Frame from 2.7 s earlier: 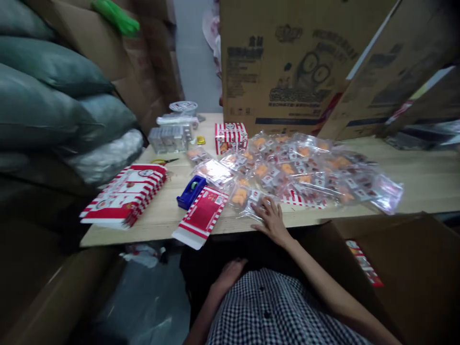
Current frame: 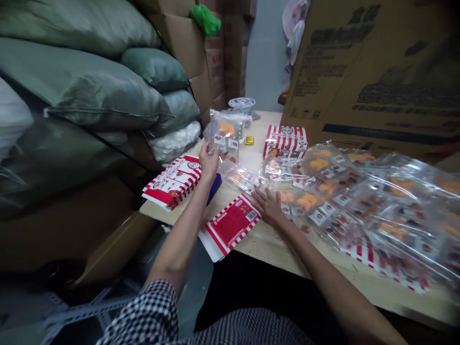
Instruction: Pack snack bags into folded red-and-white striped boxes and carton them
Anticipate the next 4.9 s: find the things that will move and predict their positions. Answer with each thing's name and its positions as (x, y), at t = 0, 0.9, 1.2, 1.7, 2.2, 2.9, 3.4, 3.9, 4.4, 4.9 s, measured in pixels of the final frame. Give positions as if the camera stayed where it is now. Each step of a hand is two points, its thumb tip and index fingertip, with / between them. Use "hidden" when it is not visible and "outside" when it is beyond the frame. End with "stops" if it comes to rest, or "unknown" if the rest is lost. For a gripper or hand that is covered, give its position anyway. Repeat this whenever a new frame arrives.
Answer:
red-and-white striped box: (230, 226) (230, 226) (230, 226) (228, 231) (309, 215) (252, 241) (245, 246) (245, 259) stops
clear snack bag: (224, 137) (251, 247) (178, 238) (176, 236) (160, 225) (164, 231) (177, 261) (187, 254) (189, 250) (191, 258)
left hand: (219, 148)/(214, 140) (237, 297)/(249, 261) (167, 269)/(164, 251) (154, 245)/(151, 241) (146, 234)/(142, 227) (139, 242)/(134, 235) (161, 253)/(162, 244) (177, 240)/(176, 233) (178, 235)/(178, 231) (184, 242)/(183, 233)
right hand: (253, 202)/(249, 194) (265, 239)/(263, 232) (244, 259)/(242, 222) (242, 248)/(221, 221) (308, 238)/(298, 202) (257, 261)/(253, 220) (254, 266)/(240, 228) (253, 281)/(236, 241) stops

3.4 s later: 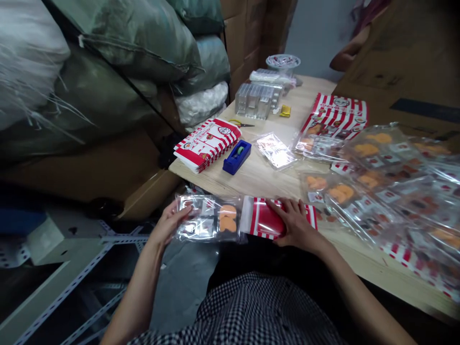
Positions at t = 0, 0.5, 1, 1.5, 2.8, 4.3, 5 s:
red-and-white striped box: (277, 218) (277, 230) (275, 230) (275, 228) (258, 233) (298, 198) (298, 198)
clear snack bag: (207, 218) (215, 214) (217, 211) (220, 218) (220, 226) hidden hidden
flattened printed cardboard carton: (410, 67) (410, 67) (410, 67) (410, 67) (410, 67) outside hidden
left hand: (195, 208)/(193, 201) (209, 200)/(206, 194) (209, 196)/(207, 192) (216, 203)/(212, 195) (223, 212)/(220, 204) (281, 155)/(301, 144) outside
right hand: (277, 238)/(268, 201) (276, 250)/(263, 212) (274, 249)/(262, 213) (272, 247)/(263, 211) (249, 255)/(246, 216) (392, 227)/(355, 220) unknown

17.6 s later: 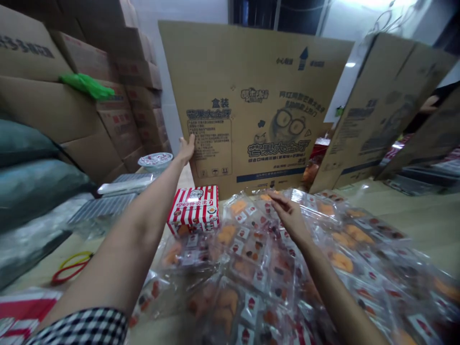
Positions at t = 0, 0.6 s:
flattened printed cardboard carton: (252, 107) (274, 105)
left hand: (197, 136)/(192, 136) (204, 137)/(203, 139)
right hand: (272, 202)/(268, 196) (273, 211)/(270, 206)

